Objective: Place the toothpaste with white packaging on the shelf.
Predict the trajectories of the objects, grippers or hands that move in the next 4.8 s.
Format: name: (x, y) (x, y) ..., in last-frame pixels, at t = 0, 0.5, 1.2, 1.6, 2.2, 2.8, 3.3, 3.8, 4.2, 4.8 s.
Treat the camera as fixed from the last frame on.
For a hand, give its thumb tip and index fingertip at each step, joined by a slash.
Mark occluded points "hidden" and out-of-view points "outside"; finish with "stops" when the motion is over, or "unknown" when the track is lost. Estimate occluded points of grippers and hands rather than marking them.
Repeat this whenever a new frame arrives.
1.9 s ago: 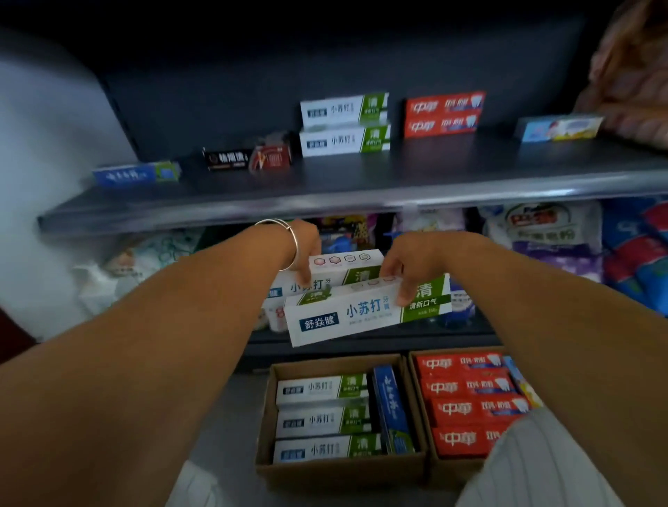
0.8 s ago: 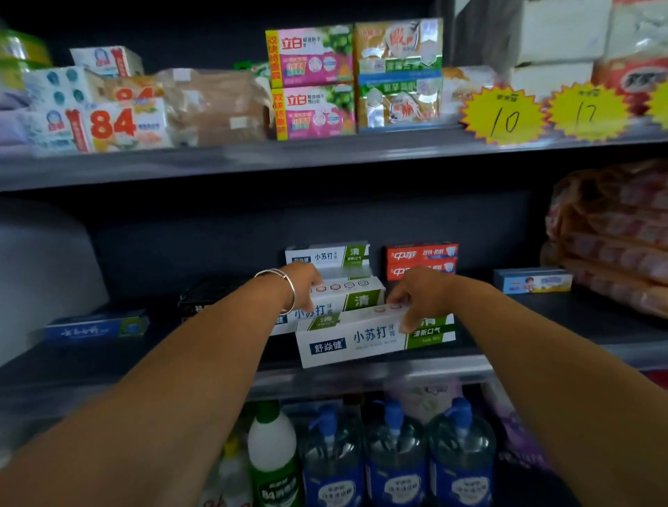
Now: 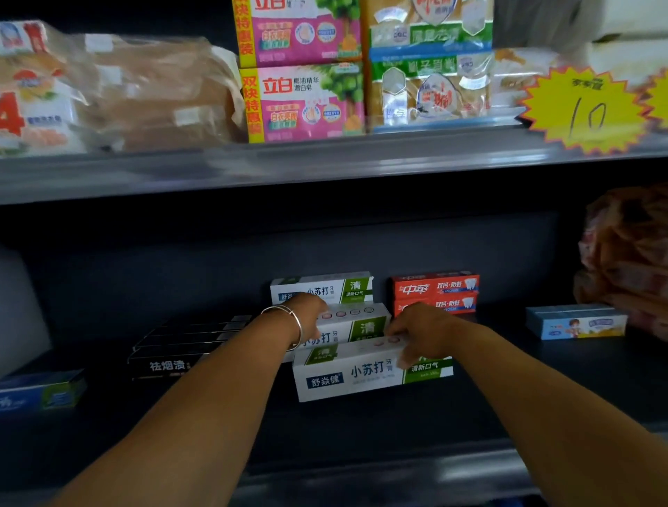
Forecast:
white and green toothpaste box: (334, 327) (326, 300) stops
white and green toothpaste box: (374, 367) (359, 348) (354, 343) (351, 344) (347, 345) (342, 342) (337, 345) (326, 345) stops
left hand: (317, 332)/(325, 308) (318, 297)/(327, 277) (312, 291)/(329, 273) (313, 295)/(327, 276) (307, 295)/(317, 273) (292, 298)/(300, 273) (290, 315)/(286, 276) (278, 324)/(274, 293) (275, 344)/(262, 324) (270, 345)/(267, 332)
right hand: (398, 362)/(382, 333) (379, 342)/(368, 318) (372, 339)/(362, 315) (368, 339)/(360, 316) (364, 340)/(356, 317) (359, 340)/(353, 315) (353, 342)/(349, 318) (361, 336)/(358, 319) (377, 333)/(377, 330) (373, 332)/(375, 328)

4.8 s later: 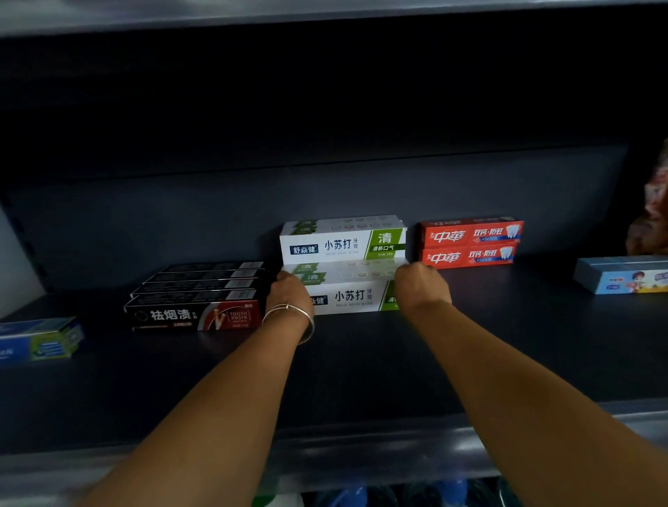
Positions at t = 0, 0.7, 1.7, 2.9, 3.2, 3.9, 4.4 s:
left hand: (287, 295)/(282, 281) (297, 353)/(301, 324) outside outside outside outside outside
right hand: (407, 282)/(406, 278) (421, 350)/(396, 324) outside outside outside outside outside

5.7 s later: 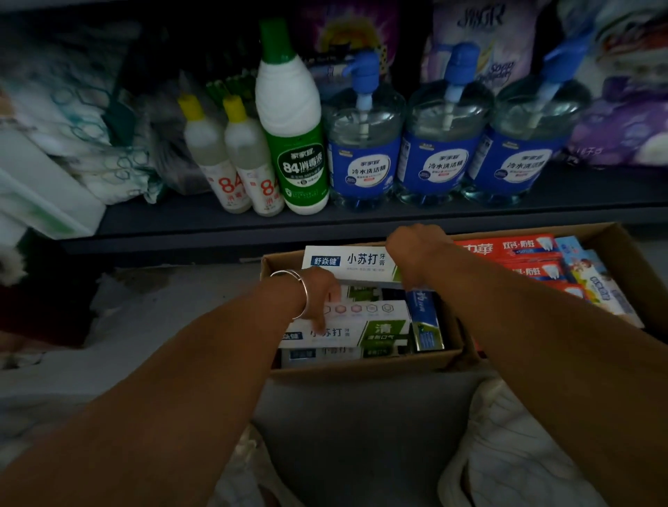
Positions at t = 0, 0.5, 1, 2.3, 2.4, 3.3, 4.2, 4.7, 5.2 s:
white and green toothpaste box: (363, 262) (382, 165) outside outside outside outside outside outside outside
white and green toothpaste box: (340, 325) (334, 246) (349, 40) outside outside outside outside stops
left hand: (324, 332)/(337, 298) (314, 252)/(334, 214) (324, 51)/(352, 15) outside outside outside outside outside outside
right hand: (404, 281)/(393, 254) (436, 186)/(428, 151) outside outside outside outside outside outside outside

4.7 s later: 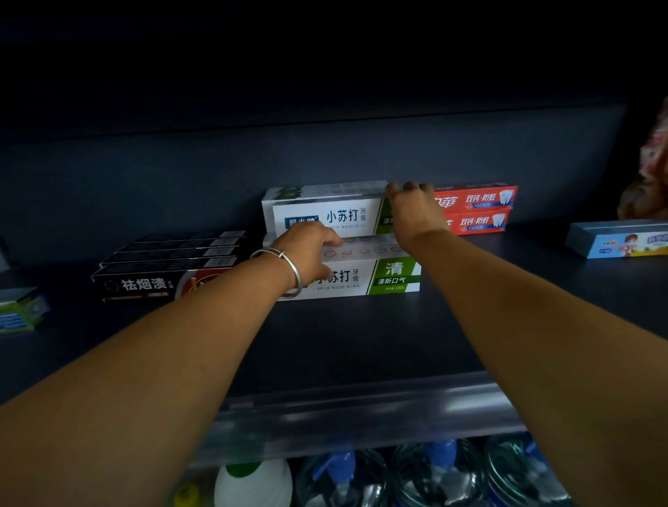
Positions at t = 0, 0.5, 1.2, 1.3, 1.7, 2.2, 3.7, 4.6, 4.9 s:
white and green toothpaste box: (343, 215) (339, 217) (330, 217) (330, 216) (330, 218) (336, 244) stops
white and green toothpaste box: (340, 274) (340, 274) (337, 274) (339, 273) (339, 273) (340, 292) stops
left hand: (333, 271)/(341, 235) (351, 251)/(335, 228) (341, 276)/(332, 233) (336, 277)/(332, 233) (337, 274)/(335, 234) (342, 304)/(345, 265) outside outside outside
right hand: (401, 217)/(396, 185) (401, 209)/(401, 193) (393, 204)/(396, 197) (392, 205)/(395, 197) (394, 218)/(392, 191) (401, 271)/(383, 248) outside outside outside

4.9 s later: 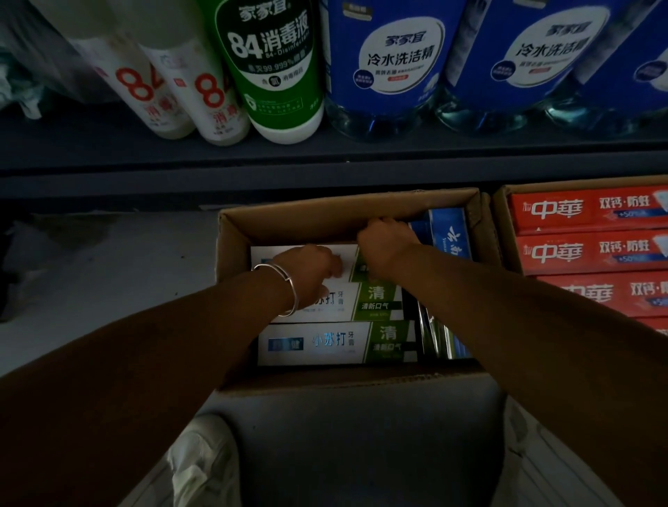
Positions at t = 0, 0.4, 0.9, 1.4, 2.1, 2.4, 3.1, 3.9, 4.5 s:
white and green toothpaste box: (326, 261) (331, 253) (343, 243) (343, 243) (343, 247) (344, 239) hidden hidden hidden
white and green toothpaste box: (329, 302) (330, 302) (331, 300) (330, 302) (329, 298) (333, 305) (335, 230) hidden hidden
left hand: (329, 286)/(343, 264) (330, 286)/(342, 267) (318, 299)/(322, 284) (321, 287)/(328, 270) (319, 316)/(327, 278) (312, 318)/(332, 269) (307, 231)/(328, 175) unknown
right hand: (366, 263)/(363, 239) (372, 258)/(361, 223) (385, 241)/(373, 203) (389, 241)/(375, 204) (390, 244)/(374, 205) (400, 233)/(378, 187) (459, 129)/(439, 61) unknown

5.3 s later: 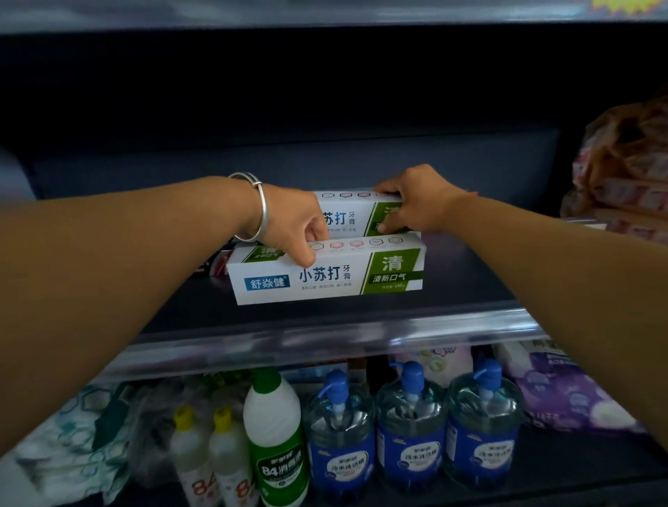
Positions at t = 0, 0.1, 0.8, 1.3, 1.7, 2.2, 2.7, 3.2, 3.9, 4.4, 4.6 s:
white and green toothpaste box: (327, 270) (329, 266) (336, 262) (338, 267) (341, 263) (338, 264) (351, 261) stops
left hand: (311, 263)/(329, 253) (315, 262)/(332, 252) (325, 260)/(336, 250) (327, 265)/(331, 254) (334, 258)/(340, 239) (326, 258)/(339, 240) (342, 257)/(352, 237) (348, 249)/(343, 230) (350, 246)/(335, 240) (351, 255)/(337, 233) (348, 265)/(341, 233)
right hand: (377, 228)/(371, 204) (376, 227)/(368, 199) (377, 213)/(372, 176) (377, 220)/(372, 189) (372, 222)/(369, 189) (367, 220)/(364, 189) (363, 220)/(361, 189) (365, 220)/(359, 191) (371, 213)/(365, 196) (380, 219)/(366, 190) (382, 232)/(371, 212)

